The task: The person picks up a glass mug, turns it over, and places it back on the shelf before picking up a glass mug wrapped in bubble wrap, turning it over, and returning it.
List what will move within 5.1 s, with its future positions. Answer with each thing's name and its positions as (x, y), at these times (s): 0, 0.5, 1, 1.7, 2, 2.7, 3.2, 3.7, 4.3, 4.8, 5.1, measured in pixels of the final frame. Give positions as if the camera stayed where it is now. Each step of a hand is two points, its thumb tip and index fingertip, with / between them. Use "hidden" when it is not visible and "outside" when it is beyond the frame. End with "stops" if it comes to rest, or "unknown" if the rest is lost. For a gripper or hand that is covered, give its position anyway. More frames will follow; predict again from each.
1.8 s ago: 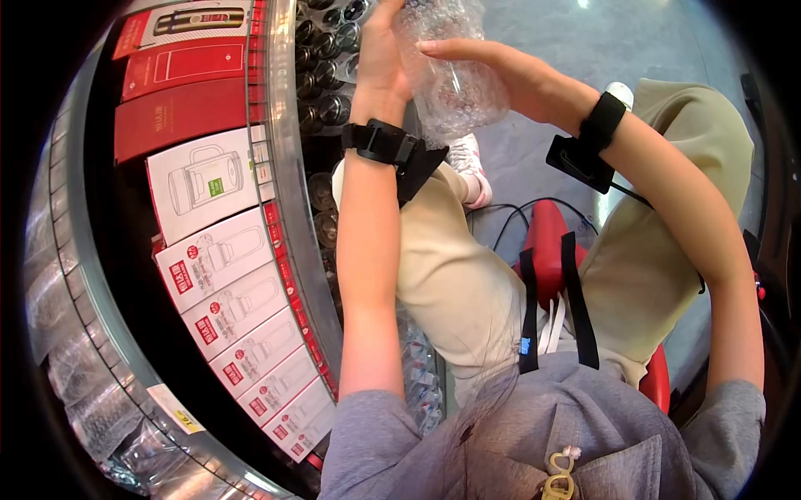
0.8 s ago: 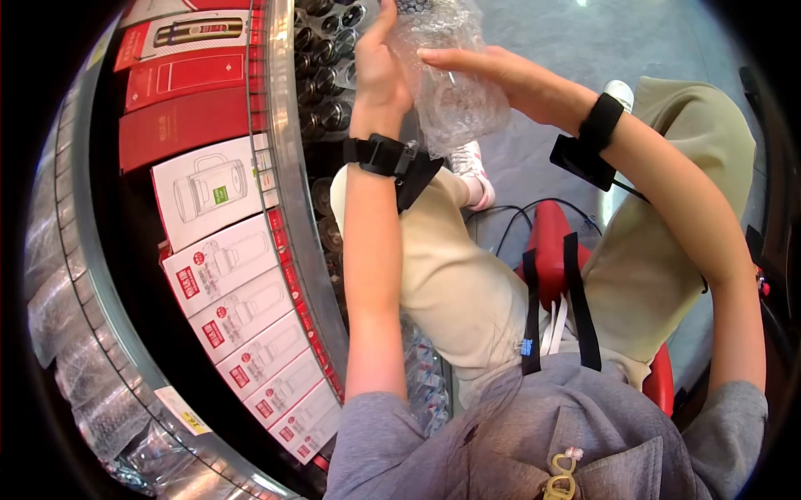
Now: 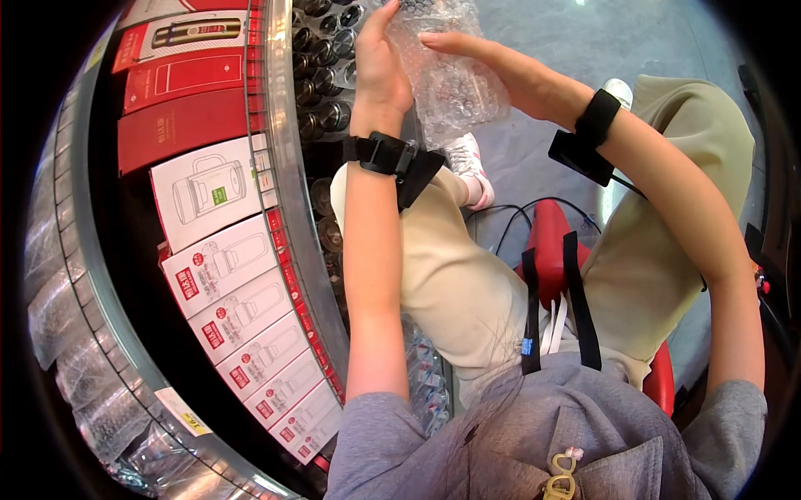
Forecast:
left hand: (395, 1)/outside outside outside (442, 10)/outside (445, 13)/outside (442, 15)/(442, 5) (425, 17)/(437, 9) (430, 16)/(440, 16) (430, 16)/(442, 20) (431, 18)/(443, 23) (435, 18)/(449, 22)
right hand: (447, 43)/(415, 44) (435, 52)/(412, 58) (437, 51)/(414, 62) (424, 80)/(431, 93) (423, 78)/(429, 91) (427, 69)/(436, 95) (449, 68)/(416, 59) (444, 57)/(424, 73) (439, 52)/(433, 81) (445, 62)/(421, 61) (447, 62)/(421, 63)

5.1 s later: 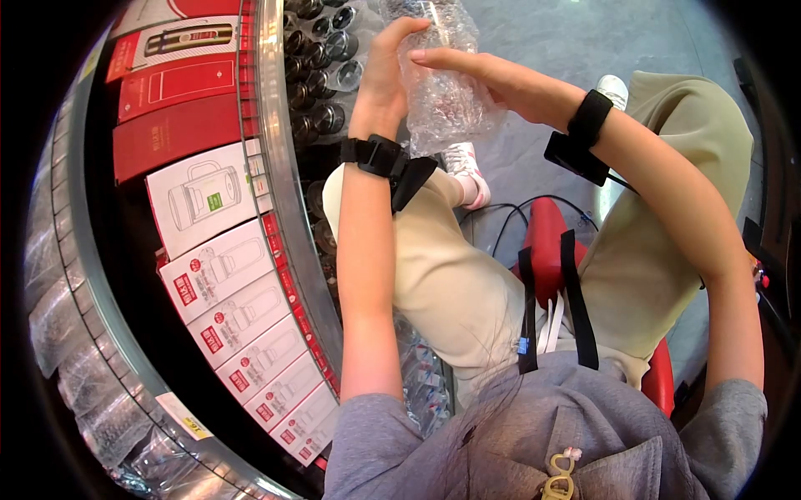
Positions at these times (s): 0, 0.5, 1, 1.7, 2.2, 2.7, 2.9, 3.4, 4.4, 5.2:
left hand: (422, 20)/(437, 23) (424, 20)/(435, 24) (426, 21)/(436, 24) (429, 22)/(435, 22) (422, 24)/(432, 28) (425, 23)/(440, 29) (425, 23)/(439, 28) (431, 24)/(441, 28) (433, 28)/(431, 28) (438, 29)/(428, 28)
right hand: (436, 63)/(410, 65) (436, 62)/(411, 64) (443, 66)/(413, 62) (432, 61)/(416, 81) (438, 67)/(413, 71) (440, 69)/(413, 69) (435, 67)/(412, 68) (430, 66)/(418, 80) (438, 71)/(415, 77) (448, 75)/(413, 70)

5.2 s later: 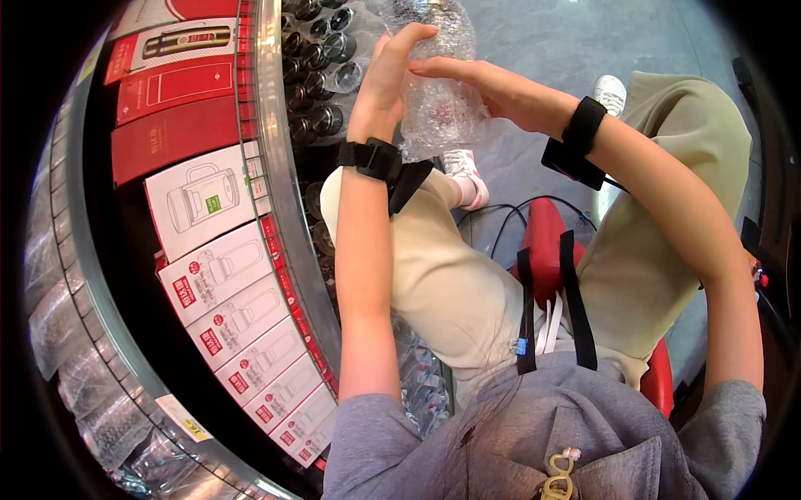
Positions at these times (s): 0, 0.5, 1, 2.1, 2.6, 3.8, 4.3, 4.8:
left hand: (435, 31)/(425, 30) (437, 31)/(427, 29) (432, 30)/(439, 31) (444, 31)/(445, 33) (447, 33)/(441, 34) (451, 36)/(446, 35) stops
right hand: (445, 77)/(410, 72) (441, 72)/(411, 73) (438, 73)/(413, 77) (437, 74)/(418, 81) stops

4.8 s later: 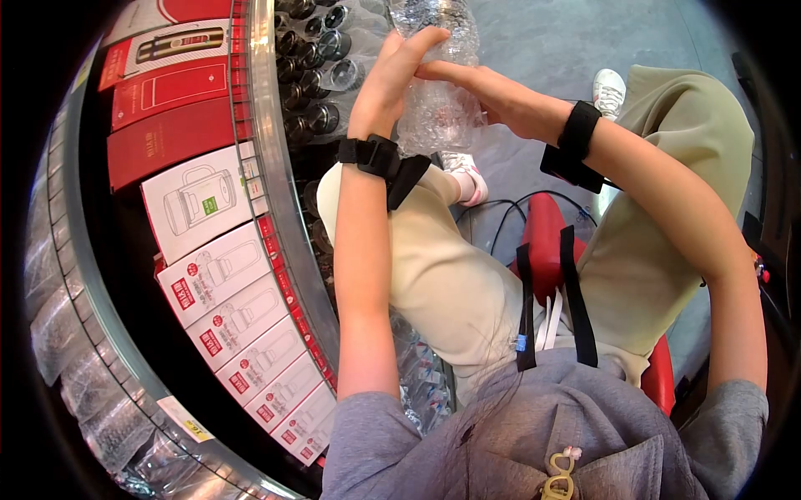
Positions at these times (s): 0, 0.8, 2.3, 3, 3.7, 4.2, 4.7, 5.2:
left hand: (446, 30)/(444, 32) (453, 31)/(447, 33) (449, 34)/(434, 22) (444, 34)/(435, 28) (449, 37)/(420, 33) (459, 37)/(440, 29) (452, 37)/(430, 27) (442, 37)/(421, 25)

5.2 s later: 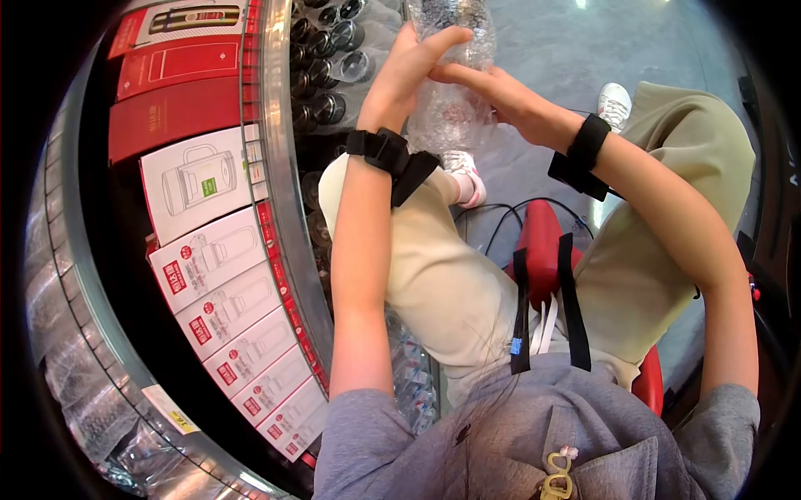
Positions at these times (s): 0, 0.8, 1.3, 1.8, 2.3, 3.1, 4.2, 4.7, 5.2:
bubble-wrapped glass mug with steel lid: (451, 77) (446, 81) (454, 82) (449, 76) (427, 91) (459, 86) (281, 232) (338, 116) (354, 107)
left hand: (467, 36)/(443, 22) (464, 29)/(458, 24) (471, 34)/(463, 26) (463, 29)/(453, 17) (412, 10)/(426, 6) (507, 73)/outside (376, 179)/(302, 168) (373, 108)/(328, 108) (383, 102)/(342, 102)
right hand: (450, 75)/(424, 76) (443, 81)/(425, 80) (448, 80)/(426, 80) (442, 77)/(425, 81) (428, 105)/(429, 97) (430, 143)/(401, 87) (397, 130)/(377, 89) (388, 85)/(386, 80) (386, 102)/(385, 93)

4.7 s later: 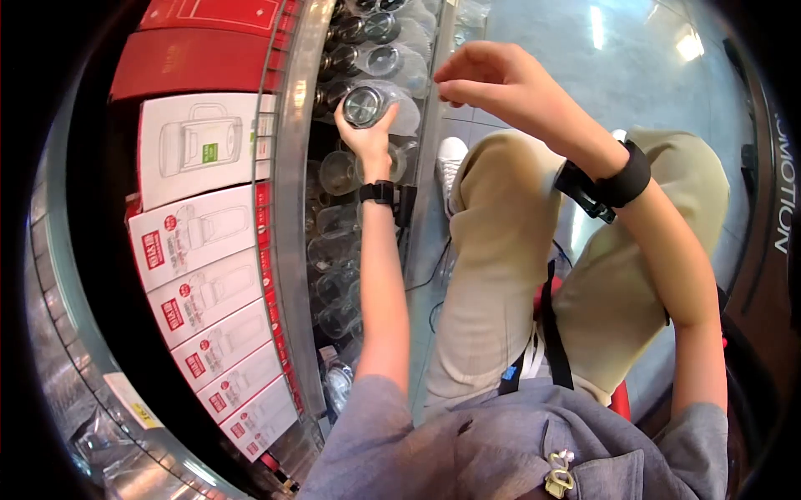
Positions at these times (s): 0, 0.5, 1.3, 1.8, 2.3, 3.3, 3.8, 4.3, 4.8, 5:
bubble-wrapped glass mug with steel lid: (373, 107) (385, 101) (394, 99) (424, 102) stops
bubble-wrapped glass mug with white label: (392, 64) (392, 64) (392, 64) (392, 64) (392, 64) (417, 61) (494, 48) (532, 66) (528, 79) (531, 78)
left hand: (396, 107)/(349, 96) (405, 103)/(361, 94) (394, 104)/(353, 91) (405, 66)/(370, 42) (405, 70)/(376, 45) (411, 73)/(390, 44) (448, 49)/(412, 7) (495, 2)/(496, 2) (516, 21)/(506, 8) (526, 17)/(510, 2)
right hand: (449, 90)/(442, 84) (440, 107)/(436, 97) (448, 114)/(449, 106) (496, 99)/(496, 95) (504, 127)/(501, 121) (495, 129)/(496, 118) (511, 109)/(520, 27) (520, 101)/(494, 71) (534, 79)/(492, 80) (535, 78)/(488, 82)

